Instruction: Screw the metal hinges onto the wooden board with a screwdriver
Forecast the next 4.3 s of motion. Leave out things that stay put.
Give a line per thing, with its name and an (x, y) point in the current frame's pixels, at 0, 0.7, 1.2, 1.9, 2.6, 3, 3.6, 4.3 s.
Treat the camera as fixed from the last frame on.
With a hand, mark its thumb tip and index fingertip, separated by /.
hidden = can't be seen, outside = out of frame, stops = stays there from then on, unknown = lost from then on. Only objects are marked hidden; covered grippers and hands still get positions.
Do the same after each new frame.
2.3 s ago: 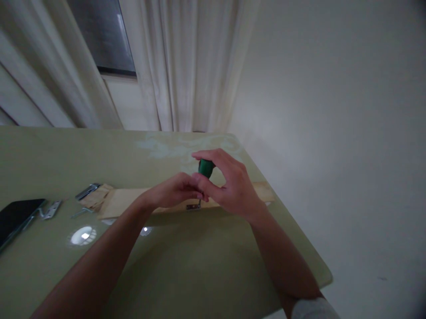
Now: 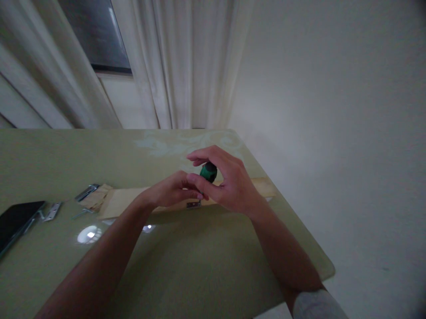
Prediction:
green-handled screwdriver: (206, 178) (203, 184) (202, 181) (209, 181) (205, 181) (203, 183) (211, 188) (212, 185)
left hand: (205, 198)/(203, 201) (198, 210)/(205, 198) (197, 208)/(205, 200) (196, 212)/(206, 202) stops
right hand: (191, 176)/(187, 162) (201, 180)/(179, 144) (193, 180)/(185, 154) (205, 186)/(211, 170) (209, 187)/(208, 175) (200, 176)/(215, 169) (220, 189)/(213, 178) (210, 190)/(219, 175)

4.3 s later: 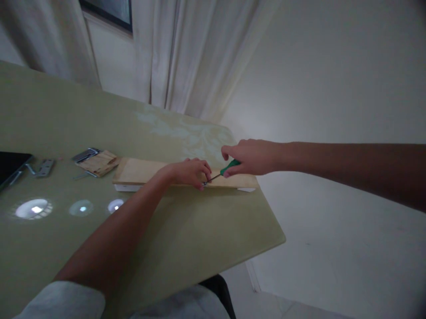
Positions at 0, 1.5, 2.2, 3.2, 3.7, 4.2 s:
green-handled screwdriver: (225, 170) (228, 177) (224, 171) (225, 165) (215, 170) (212, 170)
left hand: (201, 191)/(209, 184) (200, 190)/(208, 184) (200, 190)/(208, 184) (191, 182)/(201, 172) stops
right hand: (226, 173)/(230, 163) (230, 179)/(236, 171) (226, 173)/(238, 167) (237, 166)/(234, 163) (225, 169)/(223, 166) (214, 171)/(220, 167)

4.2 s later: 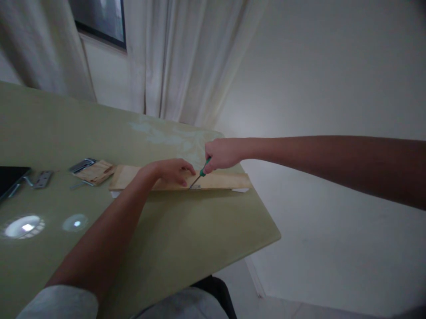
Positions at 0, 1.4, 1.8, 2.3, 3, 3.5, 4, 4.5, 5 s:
green-handled screwdriver: (204, 171) (221, 195) (226, 184) (226, 190) (228, 186) (226, 190) (228, 185) (229, 189) (227, 190)
left hand: (185, 185)/(195, 175) (176, 189)/(178, 180) (178, 188)/(181, 179) (184, 189)/(190, 184) (187, 190)/(190, 183) (182, 190)/(192, 180) (186, 191)/(189, 186) (184, 191)/(191, 184) (186, 192)/(189, 189)
right hand: (205, 172)/(212, 169) (227, 196)/(222, 195) (233, 186)/(227, 183) (231, 189)/(227, 188) (234, 184)/(229, 185) (231, 189)/(228, 189) (235, 184)/(230, 184) (236, 186)/(230, 187) (231, 188)/(229, 189)

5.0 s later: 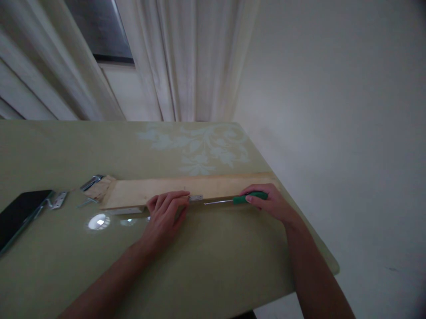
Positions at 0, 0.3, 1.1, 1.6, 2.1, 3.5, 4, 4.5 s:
green-handled screwdriver: (238, 199) (242, 200) (235, 199) (246, 187) (220, 180) (186, 173) (190, 177) (186, 179)
left hand: (185, 205)/(188, 201) (182, 203)/(186, 191) (183, 203)/(189, 195) (185, 206)/(190, 199) (183, 202)/(185, 194) (180, 202)/(185, 198) unknown
right hand: (244, 197)/(242, 197) (250, 195)/(243, 195) (244, 197)/(240, 197) (255, 185)/(253, 185) (217, 167)/(229, 177) (173, 174)/(179, 167) (175, 176)/(184, 175) (179, 176)/(175, 168)

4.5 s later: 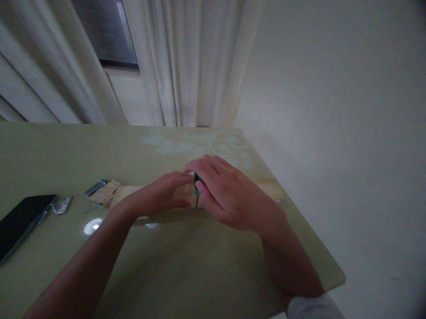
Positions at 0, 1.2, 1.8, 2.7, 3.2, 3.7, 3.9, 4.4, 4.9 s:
green-handled screwdriver: (198, 187) (202, 179) (197, 178) (202, 177) (202, 176) (199, 182) (209, 175) (202, 177) (200, 175)
left hand: (194, 197)/(196, 188) (203, 202)/(200, 204) (198, 202)/(194, 206) (200, 199)/(196, 203) (201, 201)/(198, 203) (202, 200)/(197, 205) (204, 200)/(205, 199) (202, 199)/(204, 201) (203, 200)/(200, 203)
right hand: (192, 183)/(186, 176) (187, 176)/(194, 164) (191, 181)/(183, 156) (191, 176)/(192, 159) (195, 176)/(186, 158) (187, 178)/(183, 162) (193, 165)/(194, 156) (192, 169)/(186, 163) (194, 174)/(188, 153)

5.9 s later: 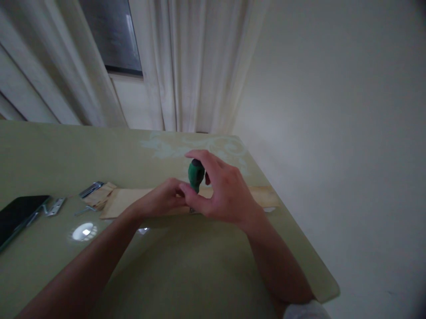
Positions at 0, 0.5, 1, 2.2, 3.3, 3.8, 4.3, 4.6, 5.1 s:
green-handled screwdriver: (196, 180) (201, 178) (201, 182) (204, 181) (201, 178) (202, 176) (207, 174) (206, 176) (201, 181)
left hand: (196, 204)/(191, 208) (199, 207)/(200, 208) (198, 203)/(195, 206) (198, 205)/(201, 209) (197, 203)/(196, 204) (195, 206)/(196, 201) (193, 207)/(197, 211) (192, 208)/(195, 213) (191, 208)/(194, 215)
right hand: (187, 184)/(187, 160) (192, 175)/(193, 158) (187, 181)/(190, 156) (197, 179)/(191, 158) (191, 177)/(190, 155) (195, 176)/(191, 155) (202, 175)/(196, 152) (202, 176)/(195, 153) (200, 189)/(189, 167)

